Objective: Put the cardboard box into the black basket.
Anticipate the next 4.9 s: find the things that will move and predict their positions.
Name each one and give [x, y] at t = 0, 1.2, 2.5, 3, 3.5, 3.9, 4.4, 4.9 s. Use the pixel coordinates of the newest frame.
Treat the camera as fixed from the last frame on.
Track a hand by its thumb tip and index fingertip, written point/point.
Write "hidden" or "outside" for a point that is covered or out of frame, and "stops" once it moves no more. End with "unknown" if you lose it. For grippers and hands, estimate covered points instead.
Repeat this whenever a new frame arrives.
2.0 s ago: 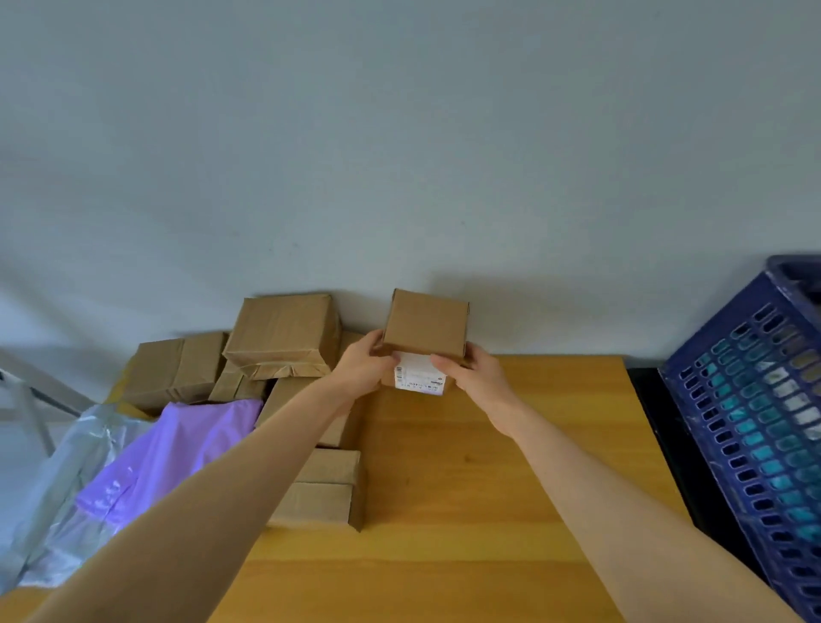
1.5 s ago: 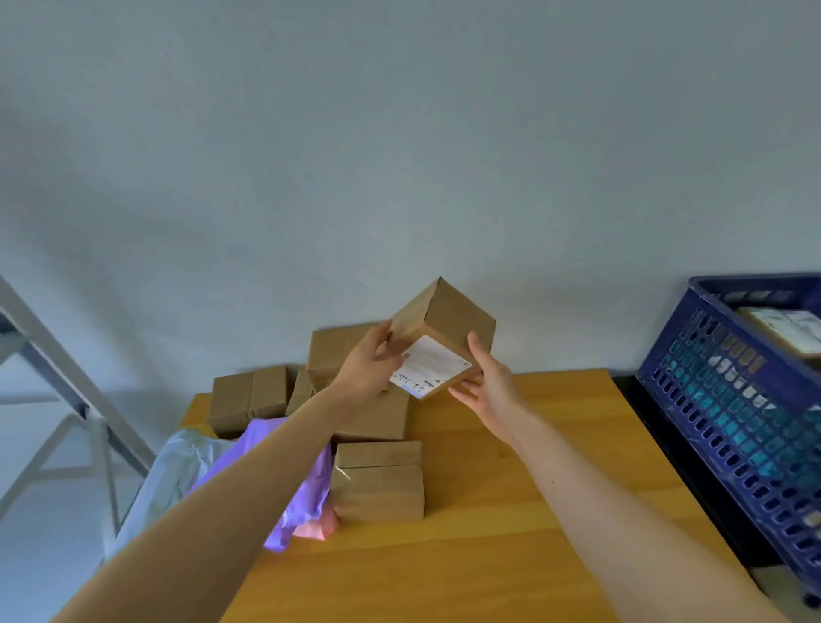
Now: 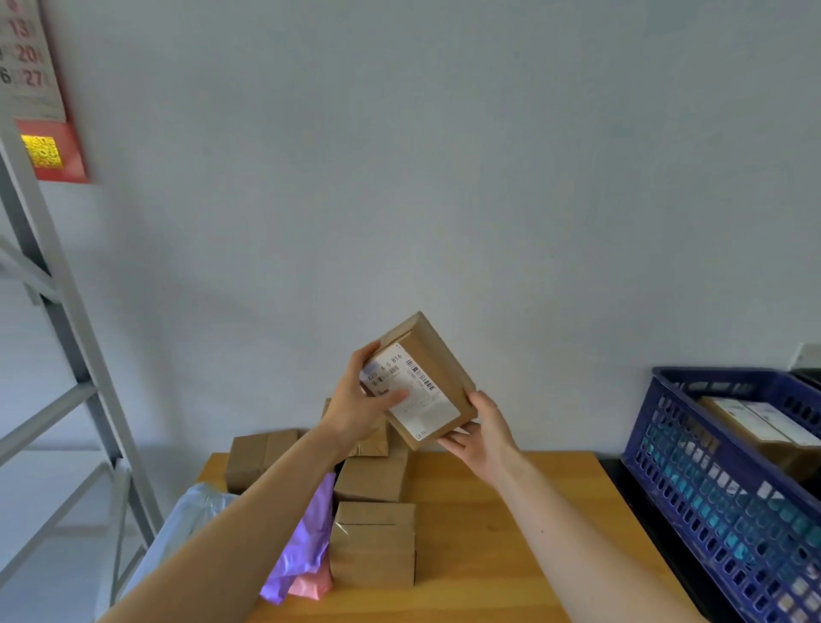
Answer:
small cardboard box with blue-marked label: [418, 379] [359, 380] outside outside outside outside outside outside
left hand: [403, 394]/[383, 342] [333, 401]/[321, 364] outside/[808, 476] outside outside outside outside outside
right hand: [461, 388]/[461, 388] [368, 403]/[391, 361] outside outside outside outside outside outside

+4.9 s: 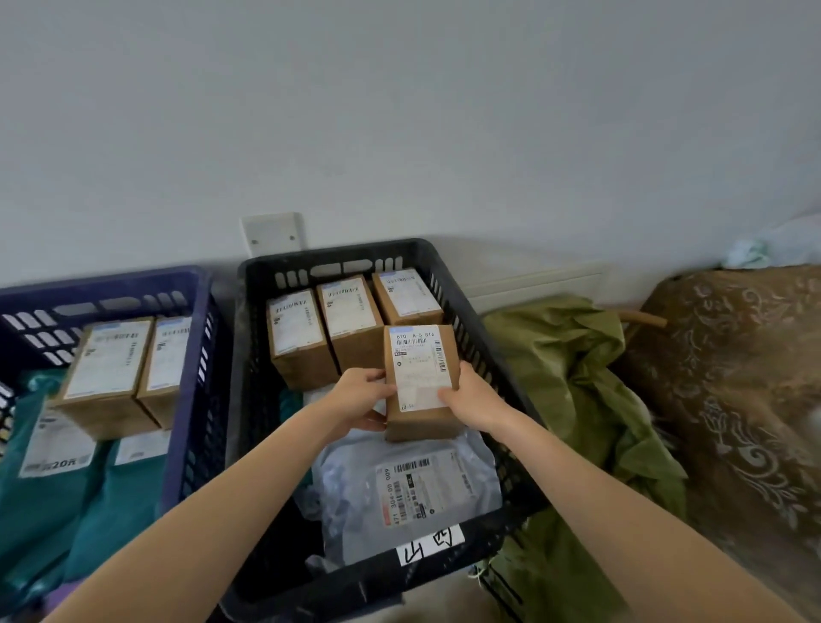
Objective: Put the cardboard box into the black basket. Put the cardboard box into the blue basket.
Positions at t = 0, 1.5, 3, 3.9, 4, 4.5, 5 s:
left hand: [399, 385]/[400, 376] [362, 397]/[357, 366] unknown
right hand: [441, 387]/[455, 360] [396, 372]/[401, 340] outside outside outside outside outside

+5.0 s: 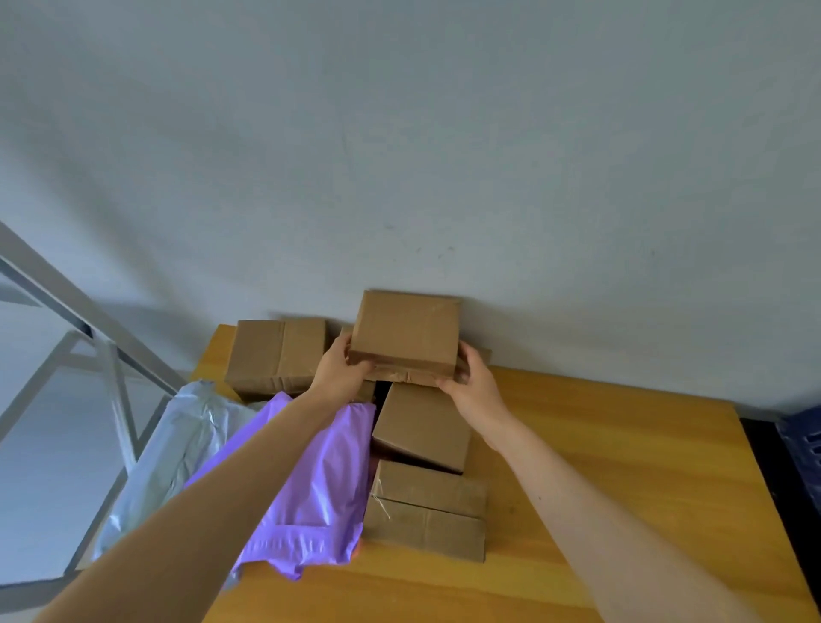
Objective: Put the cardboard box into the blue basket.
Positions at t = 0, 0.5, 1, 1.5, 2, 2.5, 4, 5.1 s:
taped cardboard box with white label: [407, 335] [418, 336] [499, 459] outside outside [451, 538] outside hidden
left hand: [375, 359]/[367, 337] [371, 343]/[352, 324] [408, 459]/[425, 456] outside outside/[327, 515] [369, 610]/[337, 533] outside unknown
right hand: [435, 377]/[455, 338] [439, 422]/[474, 347] [530, 521]/[569, 438] outside/[610, 598] outside/[584, 577] [467, 587]/[531, 481] outside unknown

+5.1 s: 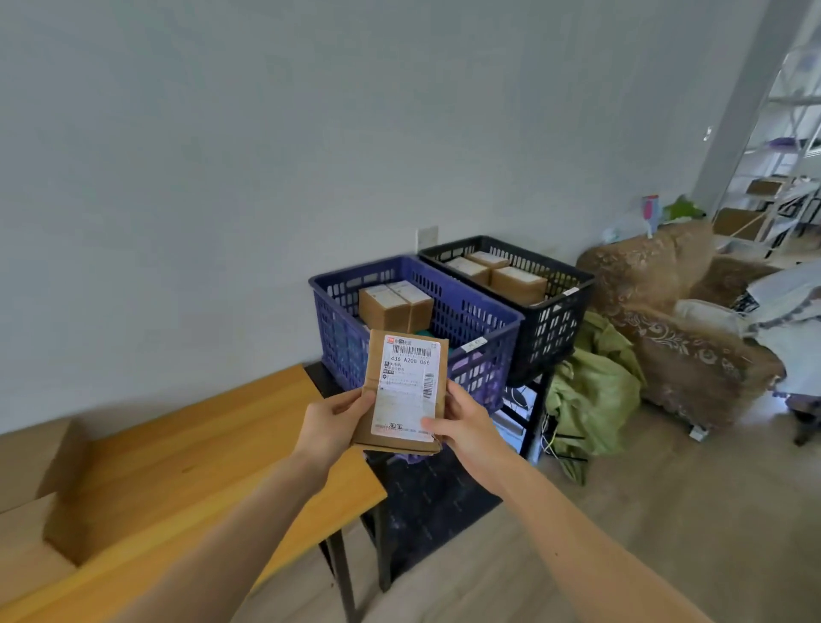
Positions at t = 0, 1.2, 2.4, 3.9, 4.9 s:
taped cardboard box with white label: [403, 390] [460, 290] [473, 333] [476, 335] hidden
left hand: [369, 385]/[372, 382] [443, 303]/[444, 300] [465, 357]/[449, 351] [409, 316]/[393, 293] [96, 476]/[65, 452]
right hand: [419, 425]/[422, 384] [473, 309]/[467, 295] [494, 349]/[460, 326] [420, 322]/[404, 305] [162, 453]/[151, 434]

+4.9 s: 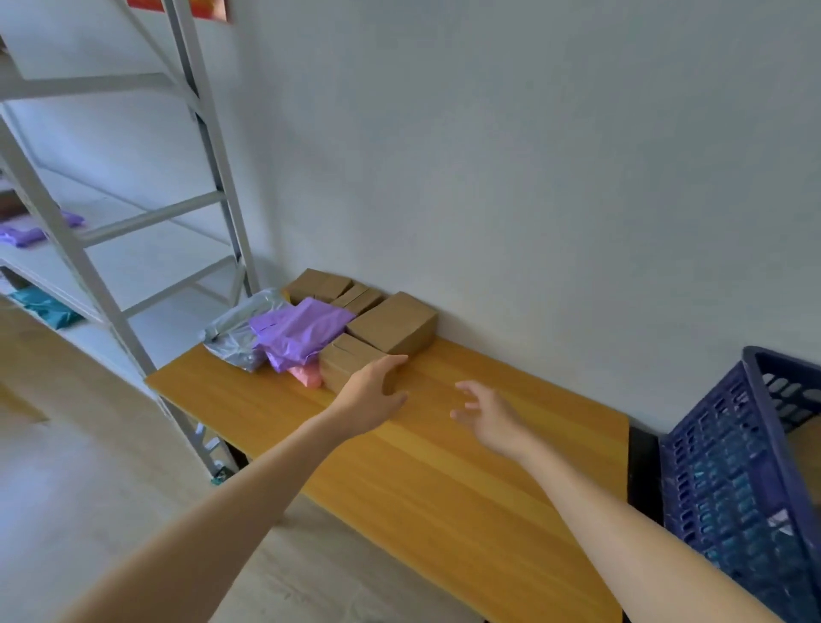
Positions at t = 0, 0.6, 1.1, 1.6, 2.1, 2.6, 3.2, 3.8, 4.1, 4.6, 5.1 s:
large cardboard box with red-marked label: [394, 325] [394, 325] [394, 325] [395, 330] [402, 330] [413, 319] [405, 282] [368, 279] [349, 271] [331, 265] [329, 284]
left hand: [405, 392]/[405, 353] [352, 343]/[356, 324] [362, 325]/[367, 308] [370, 320]/[374, 307] [369, 313]/[380, 313] [377, 304]/[389, 298] [352, 260]/[370, 247] [296, 270]/[328, 278] [276, 260]/[312, 268] [269, 233]/[295, 269] [276, 268]/[297, 295]
right hand: [451, 411]/[457, 384] [394, 357]/[399, 349] [391, 352]/[405, 348] [390, 341]/[413, 346] [397, 342]/[418, 343] [409, 331]/[434, 327] [414, 295]/[441, 308] [375, 301]/[401, 299] [357, 289]/[393, 290] [339, 269]/[347, 268] [319, 257]/[348, 278]

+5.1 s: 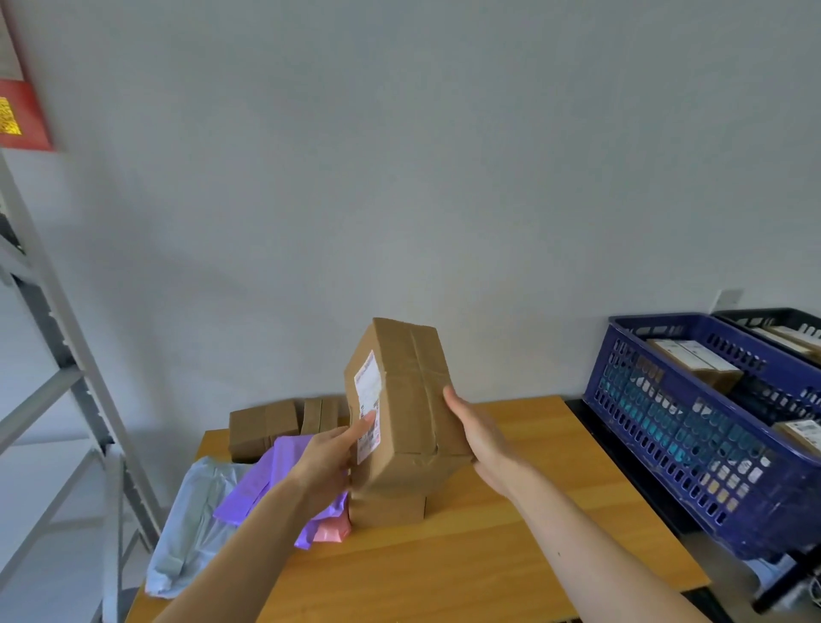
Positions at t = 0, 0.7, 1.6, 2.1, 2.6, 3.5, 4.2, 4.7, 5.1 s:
large cardboard box with red-marked label: [405, 406] [400, 408] [390, 457] [398, 446] [393, 386] [429, 364] [735, 430] outside outside
left hand: [377, 416]/[384, 435] [367, 419]/[354, 380] [368, 485]/[386, 402] [367, 459]/[342, 361] [351, 391]/[349, 375] [385, 364]/[384, 348] [669, 416]/[649, 399] outside/[817, 413] outside
right hand: [441, 382]/[429, 391] [435, 397]/[422, 409] [412, 468]/[406, 386] [393, 463]/[411, 387] [427, 373]/[434, 375] [465, 369]/[475, 357] [781, 448]/[784, 426] outside outside

